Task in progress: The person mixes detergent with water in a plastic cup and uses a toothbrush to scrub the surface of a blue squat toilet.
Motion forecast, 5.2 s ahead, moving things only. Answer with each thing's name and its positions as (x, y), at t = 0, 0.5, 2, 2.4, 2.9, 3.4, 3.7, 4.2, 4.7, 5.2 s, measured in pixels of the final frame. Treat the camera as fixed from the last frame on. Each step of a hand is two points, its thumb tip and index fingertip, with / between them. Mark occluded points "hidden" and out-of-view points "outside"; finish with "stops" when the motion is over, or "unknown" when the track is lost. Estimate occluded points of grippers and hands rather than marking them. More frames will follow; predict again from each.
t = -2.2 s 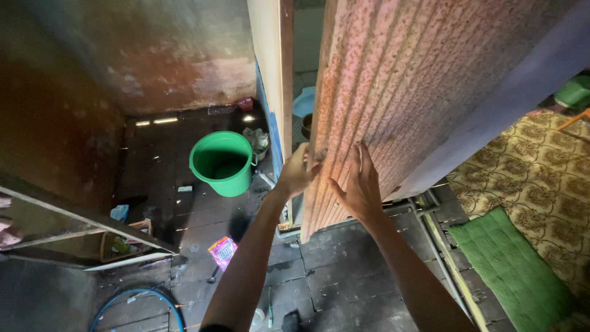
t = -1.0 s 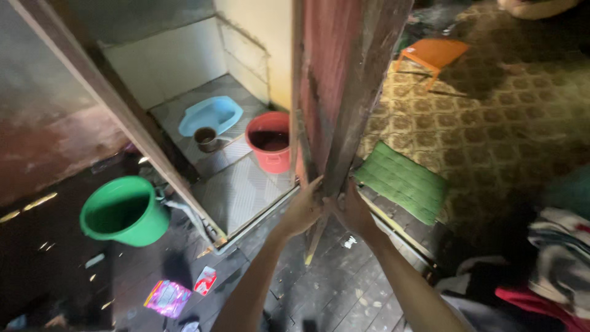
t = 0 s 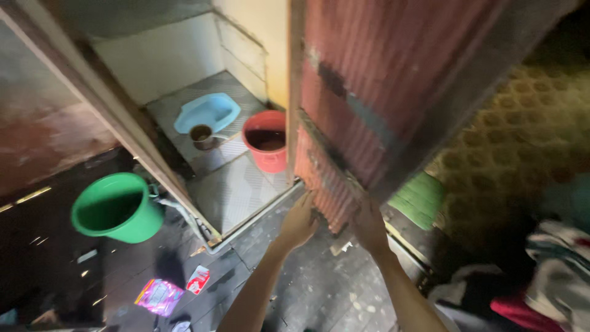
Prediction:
rusty corrugated metal door: (396, 101) (370, 102) stops
left hand: (316, 218)/(313, 190) (255, 212)/(247, 185) (203, 121)/(191, 103) (198, 104)/(186, 88) (189, 94)/(177, 79) (184, 105)/(174, 93) (186, 113)/(177, 103) (196, 145)/(189, 136) (201, 151)/(191, 143) (198, 138)/(192, 135)
right hand: (353, 209)/(361, 191) (293, 202)/(298, 177) (226, 114)/(221, 94) (215, 93)/(210, 76) (209, 84)/(204, 67) (207, 89)/(204, 75) (207, 103)/(204, 90) (212, 134)/(211, 123) (216, 143)/(218, 140) (220, 133)/(223, 137)

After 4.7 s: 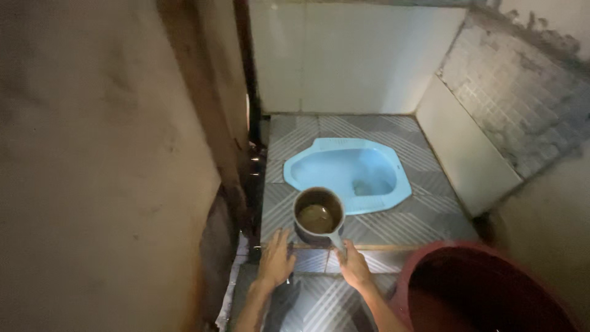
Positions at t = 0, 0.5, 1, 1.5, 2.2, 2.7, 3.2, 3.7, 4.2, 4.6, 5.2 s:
stained plastic water dipper: (319, 215) (334, 218) (345, 216) (355, 209) (435, 223) (515, 306) outside outside outside outside outside
left hand: (293, 256)/(285, 227) (303, 234)/(296, 213) (307, 241)/(303, 218) (297, 255)/(294, 229) (360, 258)/(361, 231) (434, 300)/(445, 275) (455, 314)/(466, 290) (454, 316)/(463, 290) (453, 312)/(459, 288) (452, 311)/(458, 286) (445, 303)/(448, 279)
right hand: (336, 250)/(342, 242) (363, 249)/(363, 257) (375, 253)/(377, 250) (368, 256)/(369, 245) (457, 273)/(443, 273) outside outside outside outside outside outside

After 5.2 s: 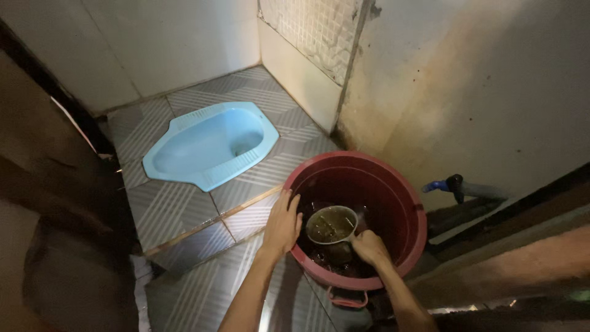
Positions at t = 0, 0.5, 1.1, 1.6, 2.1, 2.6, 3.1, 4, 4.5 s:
stained plastic water dipper: (332, 227) (341, 217) (350, 211) (342, 203) (328, 184) (267, 196) (242, 227) (230, 310) outside
left hand: (300, 214)/(296, 195) (299, 217)/(295, 196) (297, 218)/(293, 197) (295, 216)/(290, 196) (271, 206)/(263, 185) (210, 226)/(199, 205) (191, 279)/(173, 261) outside outside
right hand: (348, 232)/(358, 249) (355, 238)/(362, 240) (359, 234)/(366, 230) (360, 227)/(358, 238) (354, 217)/(351, 226) (302, 226)/(298, 231) (281, 248)/(278, 252) (278, 323)/(283, 325) outside

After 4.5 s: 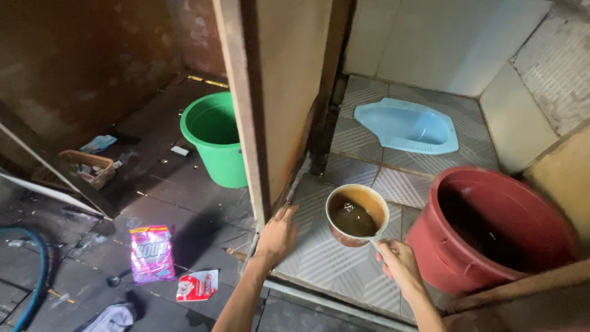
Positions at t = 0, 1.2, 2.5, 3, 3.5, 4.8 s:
stained plastic water dipper: (357, 215) (177, 289) (91, 303) (81, 313) (70, 321) (71, 317)
left hand: (294, 227)/(295, 207) outside/(99, 316) outside outside outside outside
right hand: (380, 244)/(379, 252) (214, 310)/(217, 316) (131, 324)/(133, 318) (120, 328)/(128, 312) outside/(115, 324) outside/(115, 320)

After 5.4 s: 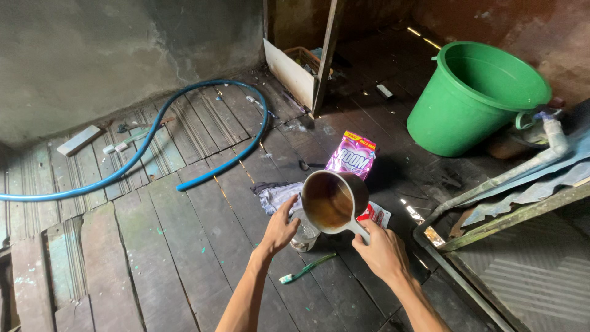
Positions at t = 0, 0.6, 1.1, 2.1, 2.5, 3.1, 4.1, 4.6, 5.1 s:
stained plastic water dipper: (333, 201) (331, 199) (330, 198) (329, 197) (329, 200) (372, 223) (438, 300) (443, 278) (443, 278)
left hand: (296, 220)/(295, 194) (296, 218)/(296, 192) (295, 218)/(294, 191) (295, 218)/(294, 191) (294, 217)/(293, 190) (340, 226)/(340, 204) (410, 298)/(403, 270) (366, 258)/(366, 235) (329, 203)/(329, 183)
right hand: (356, 235)/(361, 223) (354, 234)/(359, 223) (354, 234)/(359, 224) (352, 234)/(358, 221) (351, 232)/(357, 219) (405, 260)/(399, 262) (470, 322)/(480, 328) (421, 262)/(429, 252) (382, 219)/(390, 207)

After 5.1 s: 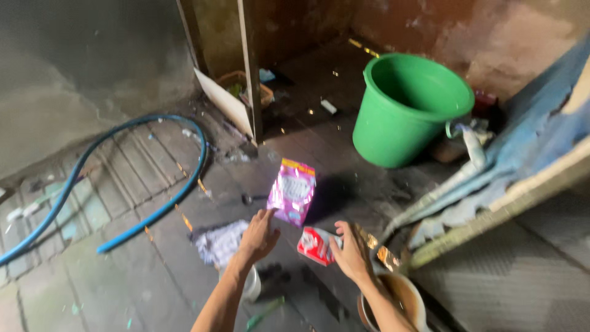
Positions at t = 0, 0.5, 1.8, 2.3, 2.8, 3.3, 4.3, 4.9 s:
pink BOOM detergent bag: (292, 192) (298, 195) (329, 225) (334, 227) (307, 225) (302, 208) (280, 237) (306, 238)
left hand: (277, 231)/(275, 210) (282, 221)/(279, 199) (315, 236)/(317, 230) (324, 260)/(325, 214) (274, 212)/(273, 219) (228, 215)/(238, 217) (287, 239)/(275, 239) (304, 240)/(291, 241)
right hand: (332, 239)/(338, 224) (303, 219)/(307, 206) (337, 240)/(334, 234) (346, 237)/(336, 237) (330, 237)/(329, 226) (324, 213)/(318, 211) (317, 233)/(312, 227) (314, 226)/(317, 228)

